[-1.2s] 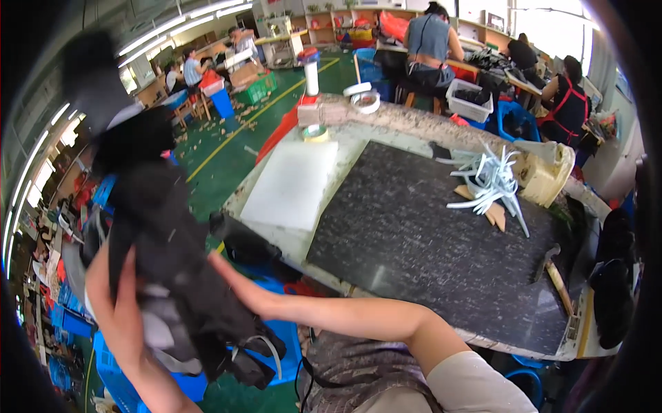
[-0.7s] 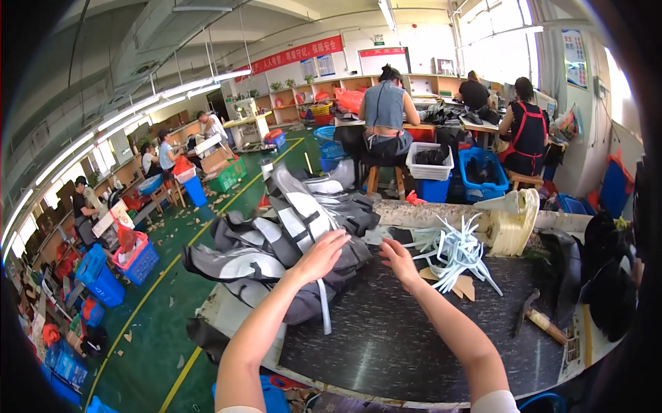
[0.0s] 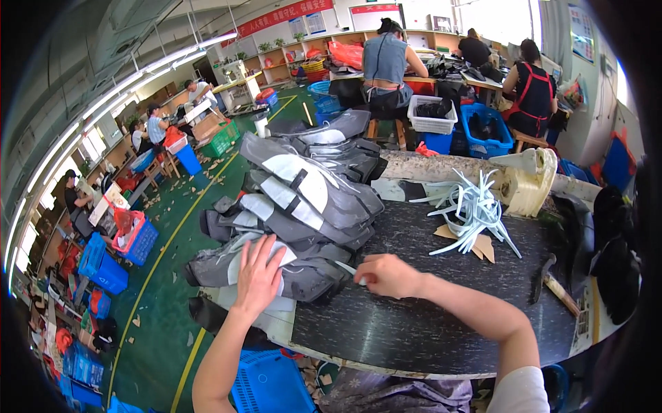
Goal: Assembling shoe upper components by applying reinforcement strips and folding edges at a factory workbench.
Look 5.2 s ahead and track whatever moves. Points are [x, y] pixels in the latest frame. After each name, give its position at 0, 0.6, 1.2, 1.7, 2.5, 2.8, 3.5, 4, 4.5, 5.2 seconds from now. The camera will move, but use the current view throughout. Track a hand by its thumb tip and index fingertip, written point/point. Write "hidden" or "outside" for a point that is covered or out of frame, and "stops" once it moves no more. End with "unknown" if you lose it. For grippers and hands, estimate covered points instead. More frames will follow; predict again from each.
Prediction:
grey shoe upper with white panel: hidden hidden hidden hidden hidden hidden hidden hidden [291, 359] [364, 386]
left hand: [276, 271]/[282, 249] [314, 350]/[322, 342] [294, 298]/[302, 279] [285, 300]/[292, 273] [283, 301]/[296, 281] [315, 332]/[328, 321] [292, 235]/[302, 217] [273, 278]/[280, 256] [302, 393]/[307, 380] [302, 410]/[320, 360]
right hand: [372, 283]/[360, 280] [312, 299]/[306, 284] [316, 335]/[308, 325] [306, 330]/[309, 323] outside/[352, 412] [378, 343]/[382, 338] [306, 190]/[307, 179] [293, 254]/[278, 239] [324, 248]/[297, 237] [384, 270]/[367, 241]

